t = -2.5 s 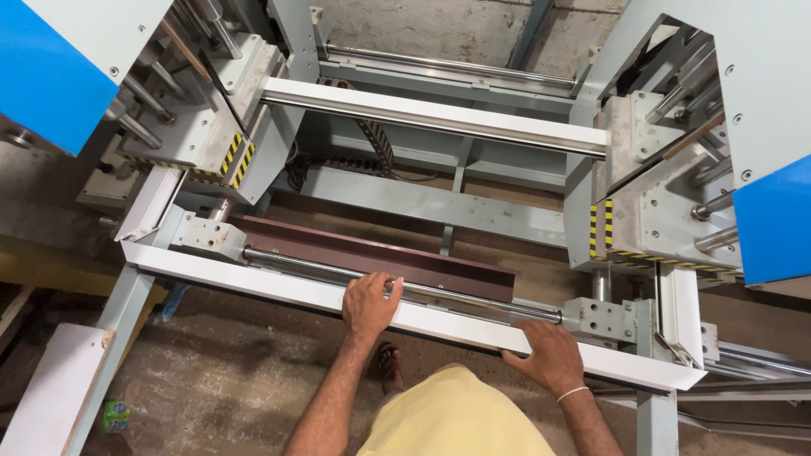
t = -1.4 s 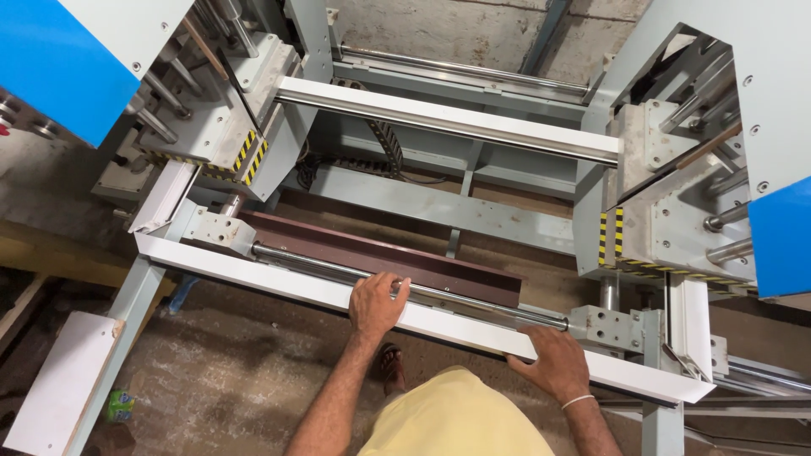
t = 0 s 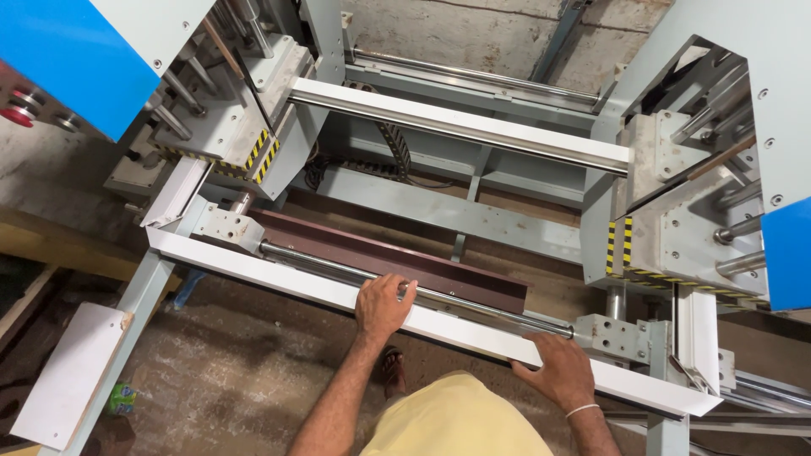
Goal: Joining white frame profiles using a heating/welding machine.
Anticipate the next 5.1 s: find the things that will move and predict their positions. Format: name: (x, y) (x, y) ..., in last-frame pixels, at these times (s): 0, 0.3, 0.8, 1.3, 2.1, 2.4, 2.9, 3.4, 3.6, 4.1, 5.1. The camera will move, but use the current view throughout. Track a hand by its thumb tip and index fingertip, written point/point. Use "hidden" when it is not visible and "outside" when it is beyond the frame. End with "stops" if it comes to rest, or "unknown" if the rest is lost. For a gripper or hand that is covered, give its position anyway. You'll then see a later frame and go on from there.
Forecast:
long white mitred frame profile: (428, 323) (428, 323) (430, 320) (416, 312) (393, 309) (393, 308) (398, 308) (399, 315) (400, 316) stops
left hand: (414, 283)/(403, 286) (413, 284)/(402, 285) (436, 303)/(415, 288) (433, 335)/(418, 294) (424, 340)/(411, 304) (423, 338)/(411, 304) (424, 336)/(413, 305) (425, 343)/(415, 307) (424, 344)/(415, 311) (423, 344)/(418, 315) (420, 330)/(421, 320)
right hand: (513, 363)/(527, 336) (512, 363)/(526, 335) (511, 339)/(529, 335) (456, 315)/(475, 316) (450, 302)/(468, 306) (451, 302)/(469, 306) (453, 304)/(472, 309) (454, 308)/(472, 310) (455, 311)/(473, 313) stops

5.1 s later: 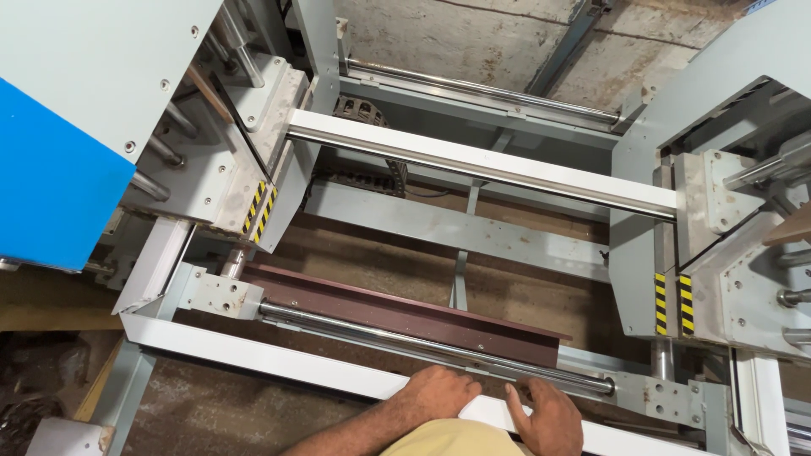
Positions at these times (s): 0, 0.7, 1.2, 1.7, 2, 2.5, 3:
long white mitred frame profile: (444, 400) (449, 391) (454, 379) (444, 372) (446, 368) (448, 371) (453, 371)
left hand: (465, 407)/(464, 393) (486, 423)/(476, 383) (485, 360)/(477, 344) (481, 345)/(474, 331) (484, 340)/(477, 329) stops
right hand: (509, 388)/(522, 386) (516, 376)/(526, 378) (487, 338)/(493, 343) (485, 332)/(489, 334) (486, 332)/(490, 330) (486, 330)/(487, 323) (486, 328)/(487, 321)

